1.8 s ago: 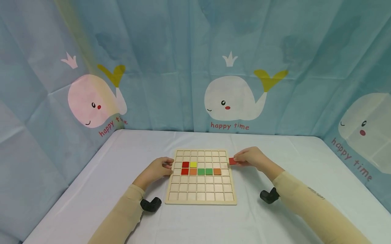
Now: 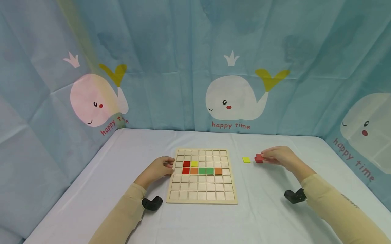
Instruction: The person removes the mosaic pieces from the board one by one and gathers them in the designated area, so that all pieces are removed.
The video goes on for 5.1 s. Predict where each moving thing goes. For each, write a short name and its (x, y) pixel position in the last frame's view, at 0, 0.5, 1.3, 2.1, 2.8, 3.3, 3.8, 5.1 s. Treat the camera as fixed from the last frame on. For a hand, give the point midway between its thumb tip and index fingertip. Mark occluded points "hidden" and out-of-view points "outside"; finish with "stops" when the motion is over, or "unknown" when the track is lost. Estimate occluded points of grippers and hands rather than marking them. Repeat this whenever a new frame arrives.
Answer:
red square mosaic tile: (260, 157) (267, 157) (270, 160) stops
right hand: (259, 155) (266, 155) (271, 157) (272, 157) (251, 154) (233, 157) (224, 158) (201, 160)

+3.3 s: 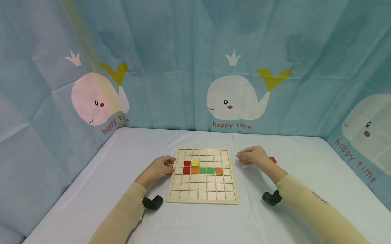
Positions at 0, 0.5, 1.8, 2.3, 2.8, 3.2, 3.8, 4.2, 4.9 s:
right hand: (234, 157) (224, 158) (202, 160) (196, 162) (193, 163) (192, 164) (192, 164) stops

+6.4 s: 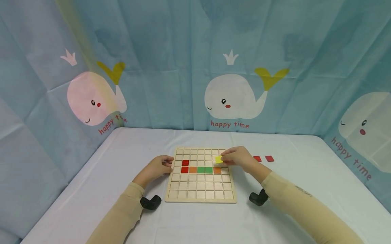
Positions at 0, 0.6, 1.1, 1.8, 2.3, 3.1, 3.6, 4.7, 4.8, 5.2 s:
yellow square mosaic tile: (219, 159) (228, 159) (236, 158) (247, 157) (256, 156) (270, 155) (277, 155) (281, 157) stops
right hand: (217, 157) (226, 157) (235, 156) (247, 157) (254, 155) (271, 153) (279, 153) (283, 156) stops

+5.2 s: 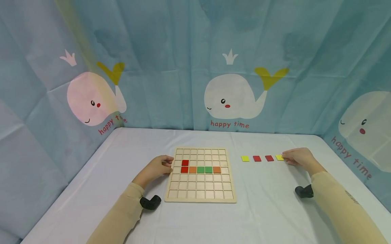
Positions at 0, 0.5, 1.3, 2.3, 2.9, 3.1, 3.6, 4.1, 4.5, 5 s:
right hand: (283, 155) (267, 146) (228, 150) (203, 156) (192, 160) (189, 161) (184, 162) stops

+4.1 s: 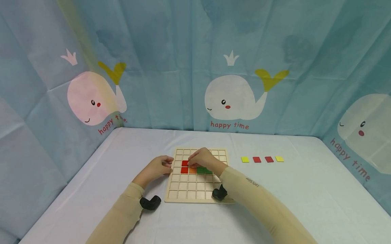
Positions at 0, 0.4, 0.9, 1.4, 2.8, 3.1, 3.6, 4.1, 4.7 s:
red square mosaic tile: (185, 163) (185, 163) (185, 163) (185, 163) (194, 158) (203, 158) (215, 160) (224, 160) (237, 160)
right hand: (183, 163) (183, 164) (183, 164) (183, 162) (191, 156) (201, 156) (215, 158) (223, 158) (235, 158)

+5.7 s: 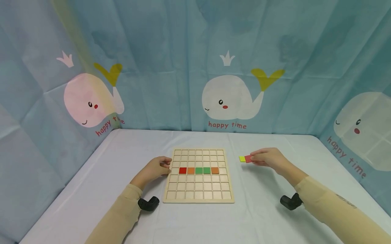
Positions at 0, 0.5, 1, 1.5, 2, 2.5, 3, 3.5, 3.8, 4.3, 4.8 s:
red square mosaic tile: (249, 159) (261, 157) (270, 156) (281, 155) (290, 154) (288, 156) stops
right hand: (248, 157) (261, 156) (271, 154) (283, 153) (293, 152) (292, 154) (291, 155) (288, 150) (269, 152) (244, 156) (228, 161)

